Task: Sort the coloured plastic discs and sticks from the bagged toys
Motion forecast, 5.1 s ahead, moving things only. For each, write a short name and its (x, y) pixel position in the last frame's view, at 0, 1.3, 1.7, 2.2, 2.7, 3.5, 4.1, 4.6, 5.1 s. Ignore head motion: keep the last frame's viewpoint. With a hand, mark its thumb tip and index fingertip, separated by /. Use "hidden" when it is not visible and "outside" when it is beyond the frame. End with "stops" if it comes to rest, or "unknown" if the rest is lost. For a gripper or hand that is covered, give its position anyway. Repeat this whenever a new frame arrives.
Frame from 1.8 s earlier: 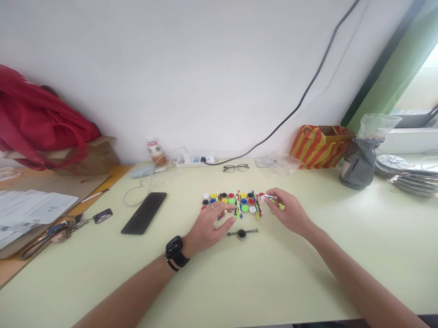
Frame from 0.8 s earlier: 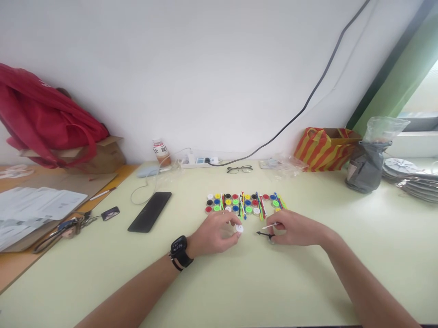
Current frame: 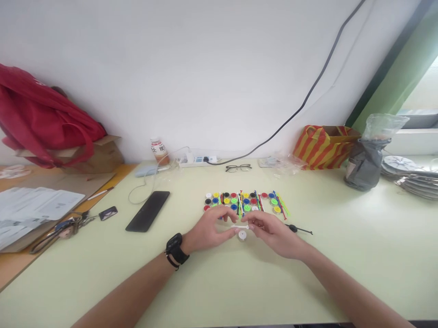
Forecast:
black disc with stick: (293, 228) (293, 228) (293, 228) (293, 228) (293, 228) (293, 228) (293, 228) (319, 235) (321, 209)
white disc: (242, 235) (242, 235) (242, 234) (242, 234) (242, 234) (241, 234) (266, 237) (287, 240) (311, 206)
white stick: (240, 227) (243, 231) (243, 234) (242, 234) (242, 234) (241, 231) (244, 236) (287, 238) (311, 206)
left hand: (240, 231)/(240, 222) (236, 242)/(241, 241) (236, 229)/(241, 223) (237, 224)/(241, 220) (239, 224)/(241, 224) (234, 215)/(237, 219) stops
right hand: (250, 226)/(244, 227) (248, 233)/(247, 234) (250, 235)/(246, 225) (255, 229)/(269, 242) (263, 225)/(274, 237) (252, 247)/(243, 236) (248, 255)/(240, 246) (290, 245)/(283, 247) (311, 209)/(307, 207)

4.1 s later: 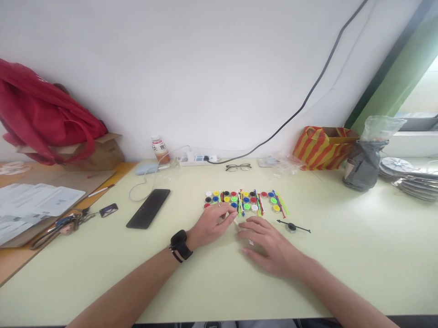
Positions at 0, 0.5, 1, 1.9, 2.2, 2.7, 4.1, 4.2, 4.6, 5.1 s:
black disc with stick: (292, 227) (316, 231) (319, 207) (317, 198) stops
white disc: (265, 234) (286, 237) (309, 205) hidden hidden hidden (298, 195) stops
white stick: (244, 233) (286, 236) (310, 205) hidden hidden (299, 193) stops
yellow disc: (276, 208) (276, 208) (276, 208) (276, 208) (276, 208) (276, 208) (238, 228) (238, 228) (238, 228) (243, 230)
yellow stick: (283, 204) (283, 204) (283, 204) (286, 197) (288, 194) (283, 204) (239, 221) (239, 224) (239, 227) (245, 229)
left hand: (235, 214)/(237, 219) (235, 215)/(237, 220) (236, 216)/(237, 220) (236, 217)/(236, 222) (236, 217)/(236, 222) (235, 217)/(235, 222) (231, 219)/(225, 227) (231, 221)/(224, 228) (231, 225)/(230, 229) (238, 232)/(239, 235)
right hand: (247, 252)/(239, 243) (288, 242)/(282, 245) (310, 209)/(306, 207) (290, 197)/(292, 200) (284, 198)/(286, 195) (282, 210)/(283, 212) (249, 224)/(249, 228) (249, 228)/(248, 232) (253, 231)/(251, 236) (255, 231)/(254, 236)

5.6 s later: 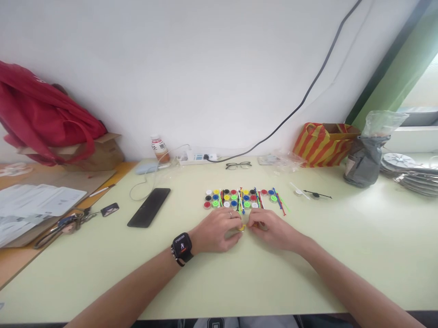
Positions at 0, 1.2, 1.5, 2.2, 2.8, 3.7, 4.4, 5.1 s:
yellow disc: (242, 228) (240, 226) (239, 228) hidden hidden hidden hidden (294, 195)
yellow stick: (244, 226) (240, 227) (236, 228) hidden hidden hidden hidden (294, 195)
green disc: (273, 199) (273, 199) (273, 199) (273, 199) (273, 199) (273, 199) (275, 191) (247, 231)
green stick: (282, 200) (282, 200) (282, 200) hidden hidden (287, 191) (279, 191) (247, 219)
left hand: (240, 234)/(240, 234) (233, 214)/(237, 210) (234, 215)/(237, 212) (232, 211)/(238, 211) (233, 213)/(238, 213) (234, 213)/(239, 214) (234, 214)/(238, 215) (239, 220)/(241, 214)
right hand: (254, 227)/(254, 234) (247, 231)/(237, 221) (245, 234)/(235, 231) (271, 195)/(267, 194) (297, 195)/(292, 193) (290, 196)/(291, 196) (278, 194)/(279, 198) (252, 223)/(252, 231)

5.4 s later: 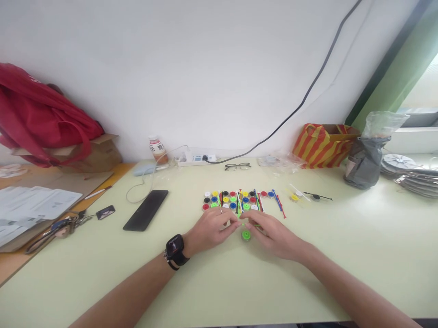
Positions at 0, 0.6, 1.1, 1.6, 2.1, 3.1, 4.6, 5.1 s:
green disc: (246, 235) (246, 235) (245, 237) (242, 236) (242, 236) (247, 242) (304, 205) (304, 205)
green stick: (243, 223) (244, 233) (246, 234) (241, 236) (241, 236) (240, 244) hidden hidden
left hand: (238, 224)/(235, 228) (236, 231)/(235, 235) (243, 245)/(241, 244) (236, 225)/(239, 221) (234, 219)/(239, 217) (235, 217)/(240, 218) (236, 218)/(240, 221) (236, 219)/(240, 222)
right hand: (249, 225)/(243, 226) (252, 232)/(254, 231) (250, 232)/(252, 234) (254, 232)/(249, 223) (254, 232)/(252, 230) (247, 245)/(242, 246) (277, 212)/(271, 208) (291, 209)/(289, 213)

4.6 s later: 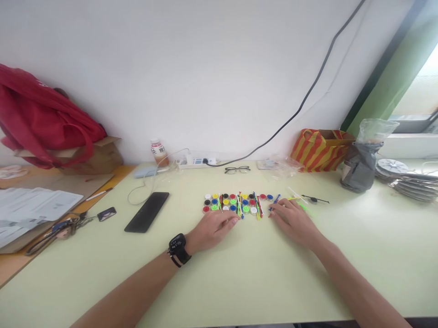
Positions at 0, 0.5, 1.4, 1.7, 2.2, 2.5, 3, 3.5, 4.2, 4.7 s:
blue disc: (270, 197) (270, 197) (270, 197) (270, 197) (271, 196) (277, 208) (252, 235) stops
blue stick: (275, 202) (284, 203) (279, 198) (278, 201) (277, 201) (282, 211) (260, 227) (251, 232) (251, 231) (248, 235)
left hand: (236, 219)/(240, 223) (237, 220)/(240, 223) (237, 220)/(240, 225) (237, 220)/(240, 225) (237, 221)/(240, 225) (237, 221)/(239, 226) (239, 226)/(237, 230) (245, 238)/(246, 239) (242, 234)/(247, 235) (242, 237)/(252, 237)
right hand: (276, 214)/(270, 210) (289, 212)/(287, 215) (288, 208)/(287, 211) (286, 209)/(285, 212) (286, 212)/(285, 214) (288, 220)/(295, 223) (273, 240)/(273, 241) (259, 235)/(256, 238) (259, 234)/(255, 237) (261, 238)/(257, 242)

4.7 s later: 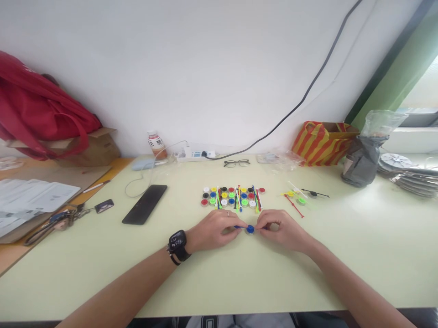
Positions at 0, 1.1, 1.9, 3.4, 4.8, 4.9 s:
blue disc: (250, 229) (240, 230) (240, 232) (239, 233) (281, 201) (281, 199)
blue stick: (245, 228) (236, 230) (238, 231) (239, 232) (283, 201) (283, 199)
left hand: (240, 231)/(249, 230) (242, 235)/(243, 233) (242, 242)/(242, 234) (235, 213)/(240, 215) (231, 210)/(239, 214) (232, 210)/(239, 214)
right hand: (258, 231)/(254, 235) (250, 231)/(245, 236) (251, 233)/(246, 226) (246, 235)/(239, 237) (289, 206)/(281, 207) (289, 207)/(281, 205)

